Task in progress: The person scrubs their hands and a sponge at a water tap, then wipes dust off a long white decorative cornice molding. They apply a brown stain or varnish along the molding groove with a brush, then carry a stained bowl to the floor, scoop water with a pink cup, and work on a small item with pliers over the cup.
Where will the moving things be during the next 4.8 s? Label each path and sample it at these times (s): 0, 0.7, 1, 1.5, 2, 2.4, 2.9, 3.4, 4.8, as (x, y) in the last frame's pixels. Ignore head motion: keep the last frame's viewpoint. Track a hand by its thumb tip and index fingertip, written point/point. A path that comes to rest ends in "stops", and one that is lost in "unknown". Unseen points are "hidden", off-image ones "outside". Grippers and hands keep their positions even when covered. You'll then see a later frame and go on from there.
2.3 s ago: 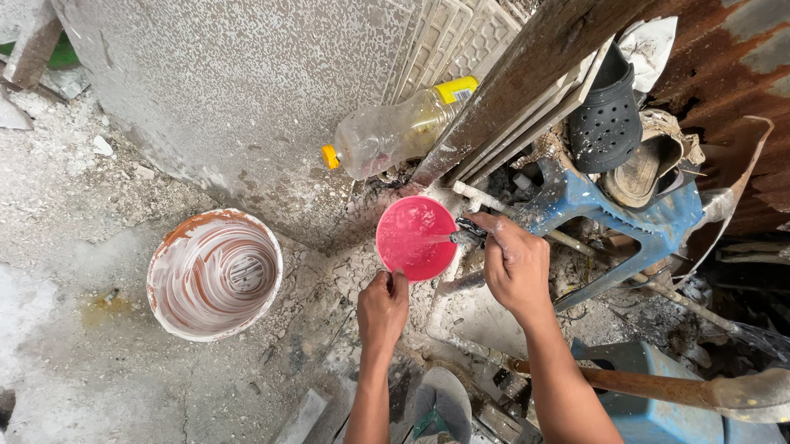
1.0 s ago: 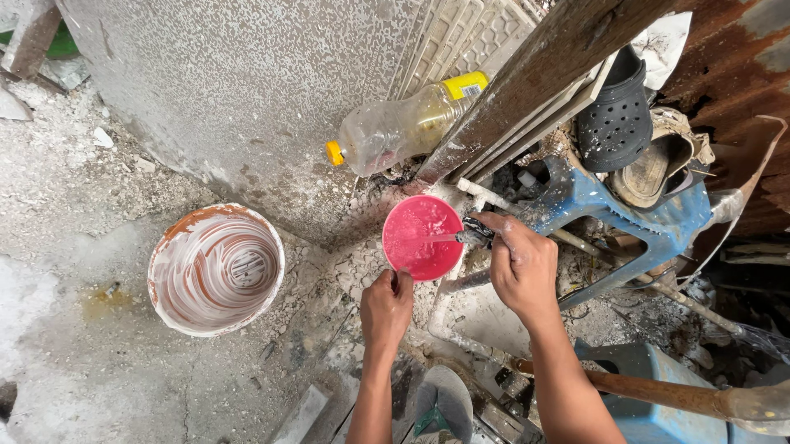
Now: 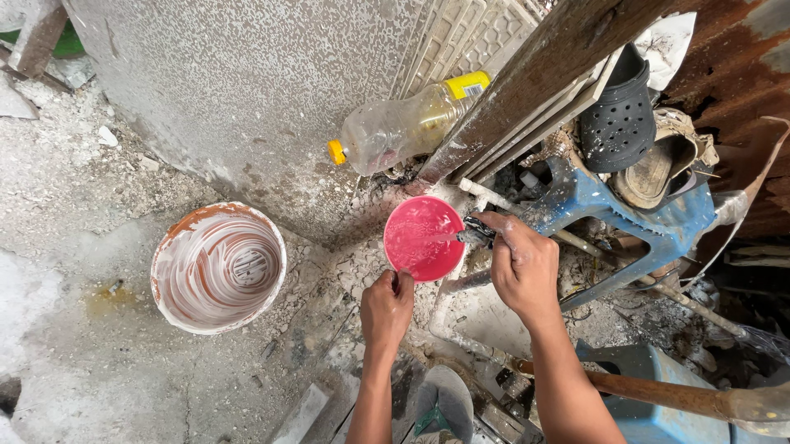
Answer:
pink plastic dipper cup: (425, 238) (426, 237) (426, 237) (425, 237) (426, 237) (418, 235) (319, 245) (189, 321) (135, 323)
chrome tap handle: (479, 226) (478, 223) (478, 223) (478, 225) (488, 229) (498, 232) (510, 236) stops
left hand: (406, 271)/(403, 292) (406, 270)/(405, 291) (406, 271)/(406, 290) (406, 271)/(405, 291) (405, 272)/(406, 291) (398, 271)/(397, 291) (311, 290)/(314, 313) (218, 363)/(215, 379) (202, 352)/(191, 360)
right hand: (506, 236)/(481, 215) (504, 233)/(481, 212) (505, 233)/(481, 213) (507, 232)/(478, 214) (501, 240)/(480, 253) (506, 242)/(486, 258) (392, 311)/(396, 323) (280, 295)/(278, 291) (326, 271)/(320, 268)

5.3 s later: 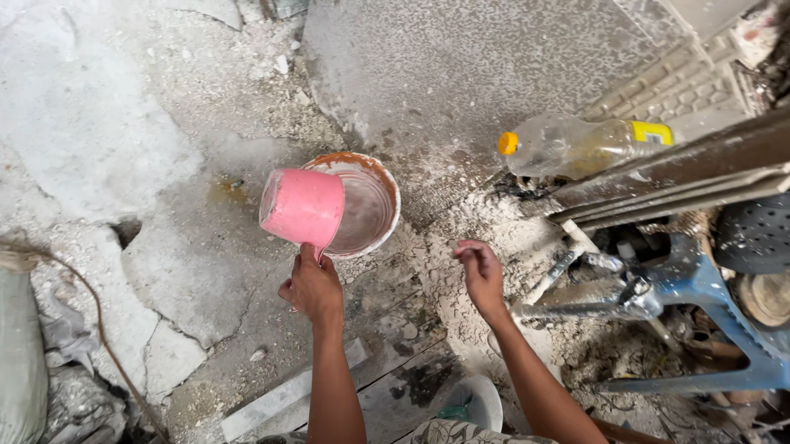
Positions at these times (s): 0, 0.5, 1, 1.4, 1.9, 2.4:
pink plastic dipper cup: (302, 207) (494, 239) (541, 261) (536, 257) stops
chrome tap handle: (637, 290) (637, 290) (614, 264) stops
left hand: (323, 259)/(310, 249) (467, 272)/(459, 275) (513, 297)/(500, 291) stops
right hand: (465, 250)/(457, 247) (639, 306)/(641, 287) (611, 268)/(621, 254) (610, 264)/(615, 252) (617, 264)/(617, 253) (625, 266)/(619, 251)

